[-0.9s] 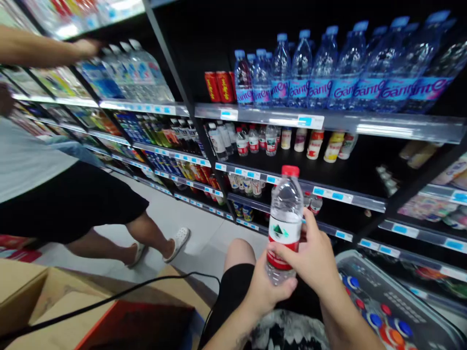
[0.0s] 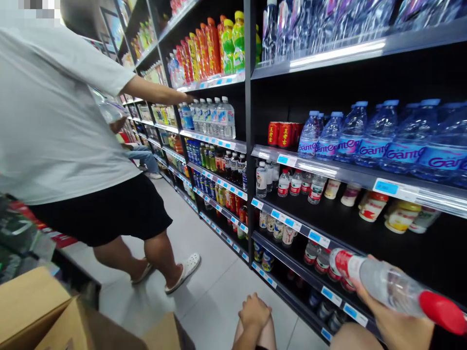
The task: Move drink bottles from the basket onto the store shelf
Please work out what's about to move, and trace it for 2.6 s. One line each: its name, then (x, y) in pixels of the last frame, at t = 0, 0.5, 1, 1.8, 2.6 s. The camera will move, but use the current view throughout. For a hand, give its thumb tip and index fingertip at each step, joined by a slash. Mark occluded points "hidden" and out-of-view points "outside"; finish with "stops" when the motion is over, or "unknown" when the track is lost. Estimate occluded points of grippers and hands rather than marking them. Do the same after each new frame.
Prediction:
clear water bottle with red cap and label: (350, 236) (340, 206) (313, 192) (316, 189) (316, 189)
left hand: (266, 309)/(258, 300) (263, 297)/(256, 296) (259, 296)/(254, 298) stops

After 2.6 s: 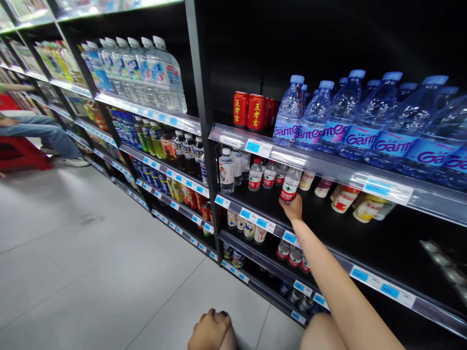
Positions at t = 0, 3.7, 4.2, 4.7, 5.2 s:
left hand: (223, 317)/(219, 318) (259, 326)/(250, 311) outside outside outside

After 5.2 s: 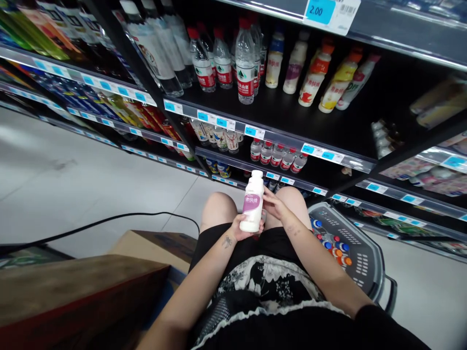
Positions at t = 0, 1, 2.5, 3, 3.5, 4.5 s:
white drink bottle with purple label: (252, 202) (260, 200) (255, 207) (239, 212) (246, 241) (225, 229)
left hand: (246, 216)/(263, 214) (260, 216)/(262, 208) (263, 216)/(262, 210) (244, 224)/(247, 203) (242, 268)/(268, 237) (204, 220)/(244, 214)
right hand: (261, 197)/(254, 184) (259, 196)/(261, 184) (260, 196)/(250, 192) (274, 183)/(255, 188) (278, 185)/(259, 192) (278, 186)/(261, 192)

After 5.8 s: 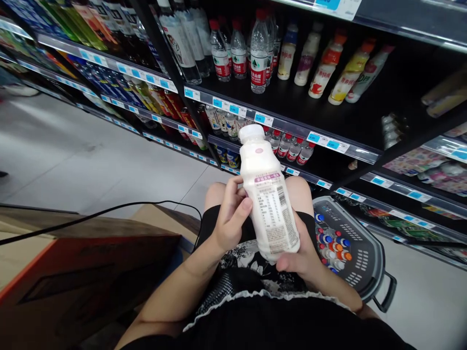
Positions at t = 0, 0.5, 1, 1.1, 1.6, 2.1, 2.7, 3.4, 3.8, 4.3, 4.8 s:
left hand: (247, 200)/(252, 184) (243, 207)/(249, 189) (246, 210)/(250, 191) (246, 209)/(251, 191) (247, 207)/(253, 189) (245, 206)/(251, 187) (244, 203)/(251, 186) (243, 203)/(250, 185) (243, 203)/(250, 185) (243, 205)/(249, 185) (243, 208)/(249, 187)
right hand: (274, 274)/(267, 200) (255, 278)/(263, 210) (255, 281)/(265, 213) (256, 281)/(265, 212) (255, 274)/(265, 212) (254, 270)/(265, 211) (252, 269)/(262, 212) (251, 271)/(261, 209) (250, 269)/(262, 210) (251, 272)/(262, 210) (249, 277)/(262, 209)

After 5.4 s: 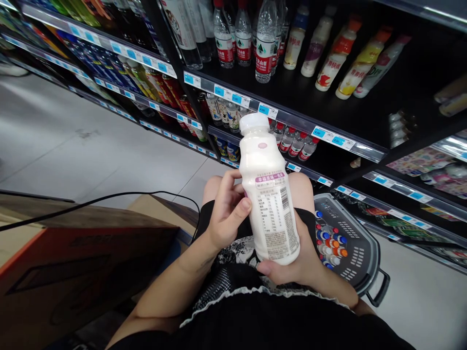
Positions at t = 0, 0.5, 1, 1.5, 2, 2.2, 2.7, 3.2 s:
white drink bottle with purple label: (268, 191) (284, 179) (256, 179) (293, 165) (314, 80) (311, 78) (308, 74) (306, 69)
left hand: (247, 203)/(253, 180) (267, 185)/(266, 170) (260, 179)/(257, 173) (229, 176)/(222, 171) (222, 171)/(210, 173) stops
right hand: (252, 275)/(265, 207) (306, 204)/(272, 194) (275, 201)/(265, 191) (277, 174)/(291, 162) (297, 89)/(315, 76) (294, 83)/(312, 73) (299, 81)/(316, 70) (292, 82)/(297, 69)

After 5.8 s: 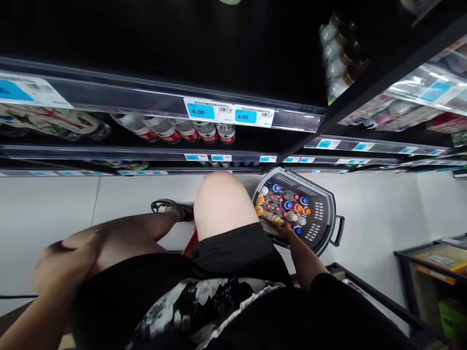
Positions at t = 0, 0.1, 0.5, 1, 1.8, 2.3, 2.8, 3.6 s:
yellow drink bottle with orange cap: hidden hidden hidden (272, 218) outside hidden hidden hidden

